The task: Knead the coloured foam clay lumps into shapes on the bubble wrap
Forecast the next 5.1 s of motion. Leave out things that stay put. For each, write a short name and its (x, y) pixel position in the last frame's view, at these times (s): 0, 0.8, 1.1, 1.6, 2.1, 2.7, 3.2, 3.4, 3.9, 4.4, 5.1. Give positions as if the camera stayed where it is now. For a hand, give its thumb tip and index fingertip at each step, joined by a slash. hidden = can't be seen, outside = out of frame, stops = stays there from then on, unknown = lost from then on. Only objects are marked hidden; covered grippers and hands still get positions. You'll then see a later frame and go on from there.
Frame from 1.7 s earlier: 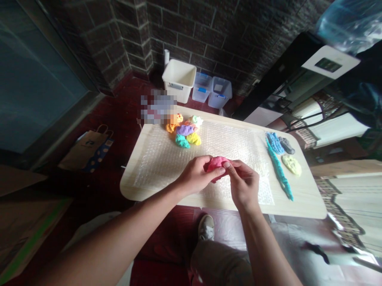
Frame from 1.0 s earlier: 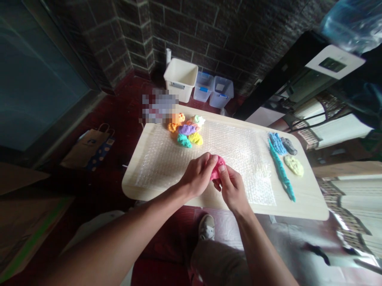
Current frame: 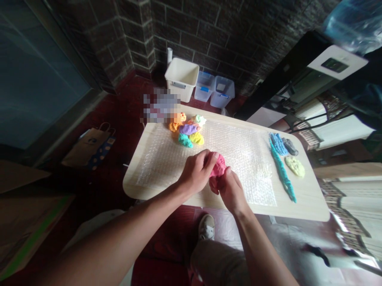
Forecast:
pink foam clay lump: (218, 167) (217, 170) (219, 169) (222, 166) (219, 171) (217, 169) (215, 174) (214, 176) (216, 173) (216, 173) (219, 173)
left hand: (219, 154)/(212, 168) (221, 155)/(212, 168) (224, 157)/(216, 168) (224, 160)/(216, 170) (223, 158)/(215, 171) (218, 153)/(215, 167) (224, 158)/(214, 170) (223, 158)/(214, 172) (223, 155)/(216, 172) (222, 152)/(216, 170) (227, 161)/(220, 178)
right hand: (226, 165)/(213, 179) (220, 170)/(212, 181) (216, 168)/(215, 184) (219, 168)/(216, 178) (219, 170)/(216, 182) (226, 166)/(217, 181) (224, 166)/(220, 184) (219, 166)/(214, 183) (222, 166)/(219, 181) (222, 165)/(221, 184) (228, 162)/(223, 181)

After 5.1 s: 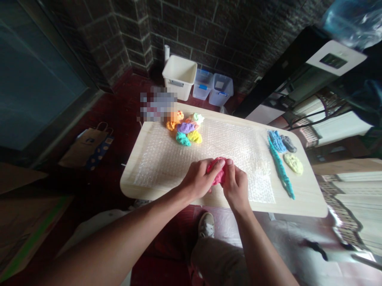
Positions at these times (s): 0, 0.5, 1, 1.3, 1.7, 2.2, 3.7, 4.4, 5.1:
pink foam clay lump: (217, 171) (219, 174) (223, 163) (222, 164) (222, 160) (220, 162) (217, 178) (218, 181) (218, 184)
left hand: (225, 159)/(218, 176) (223, 156)/(220, 176) (223, 165)/(217, 169) (224, 163)/(216, 167) (224, 158)/(217, 162) (220, 164)/(215, 170) (218, 161)/(214, 172) (220, 162)/(213, 175) (223, 168)/(215, 180)
right hand: (226, 160)/(221, 179) (218, 164)/(216, 180) (223, 162)/(218, 174) (220, 163)/(219, 179) (217, 167)/(218, 181) (225, 163)/(222, 170) (222, 161)/(219, 178) (223, 163)/(223, 180) (223, 161)/(227, 180)

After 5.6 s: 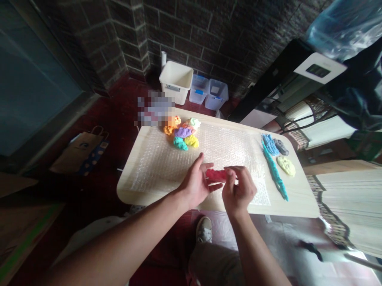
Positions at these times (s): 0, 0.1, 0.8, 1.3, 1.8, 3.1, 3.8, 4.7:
pink foam clay lump: (217, 176) (207, 181) (207, 182) (190, 178) (187, 181) (219, 178) (215, 178) (216, 176)
left hand: (202, 154)/(215, 164) (198, 149)/(214, 158) (209, 153)/(215, 170) (194, 152)/(213, 149) (191, 138)/(212, 174) (230, 172)/(222, 174) (225, 174)/(218, 175) (224, 168)/(220, 168)
right hand: (230, 170)/(222, 172) (205, 184)/(203, 175) (209, 173)/(204, 155) (188, 180)/(192, 149) (190, 169)/(187, 156) (228, 171)/(225, 170) (224, 168)/(220, 172) (223, 172)/(222, 170)

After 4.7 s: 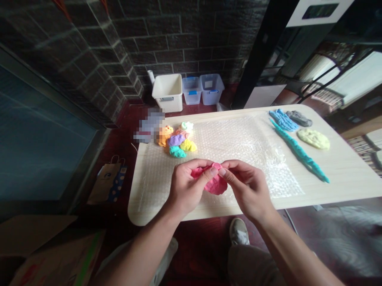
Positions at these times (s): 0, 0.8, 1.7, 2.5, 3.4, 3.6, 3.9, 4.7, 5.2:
left hand: (220, 168)/(219, 167) (220, 169)/(217, 164) (216, 168)/(215, 168) (210, 172)/(209, 169) (215, 169)/(214, 172) (215, 171)/(213, 176) (215, 170)/(214, 167) (213, 163)/(212, 163) (215, 167)/(215, 169)
right hand: (218, 173)/(220, 170) (219, 167)/(216, 169) (216, 167)/(214, 163) (211, 169)/(208, 168) (215, 172)/(213, 173) (213, 174)/(214, 176) (217, 167)/(215, 168) (221, 166)/(219, 161) (215, 171)/(215, 173)

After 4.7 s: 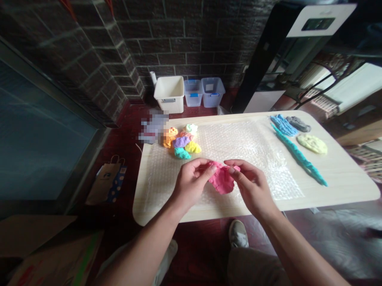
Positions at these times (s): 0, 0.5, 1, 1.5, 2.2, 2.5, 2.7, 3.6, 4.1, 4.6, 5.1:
pink foam clay lump: (221, 177) (222, 187) (219, 189) (220, 183) (223, 183) (224, 183) (221, 185) (219, 180) (221, 176) (224, 178) (226, 178)
left hand: (220, 165)/(218, 165) (221, 170)/(220, 171) (220, 169)/(220, 171) (220, 172)/(222, 172) (224, 174)/(224, 178) (224, 173)/(224, 174) (221, 171)/(222, 173) (223, 173)/(222, 171) (222, 169)/(220, 165) (224, 172)/(221, 170) (226, 172)/(224, 171)
right hand: (227, 168)/(224, 164) (222, 173)/(221, 175) (218, 177)/(217, 173) (221, 174)/(221, 170) (223, 173)/(222, 172) (224, 171)/(222, 173) (223, 171)/(221, 168) (225, 169)/(224, 166) (227, 168)/(224, 166) (226, 169)/(223, 169) (228, 167)/(224, 167)

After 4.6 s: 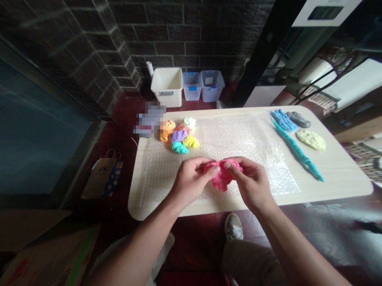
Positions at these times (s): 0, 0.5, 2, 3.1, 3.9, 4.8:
pink foam clay lump: (222, 173) (224, 173) (216, 175) (220, 180) (215, 165) (217, 169)
left hand: (223, 167)/(220, 165) (225, 167)/(222, 166) (212, 159)/(212, 166) (220, 169)/(217, 178) (217, 165)/(209, 171) (218, 163)/(214, 167)
right hand: (224, 164)/(221, 163) (227, 162)/(223, 162) (221, 167)/(217, 172) (222, 167)/(220, 164) (228, 162)/(228, 164) (228, 163)/(225, 159)

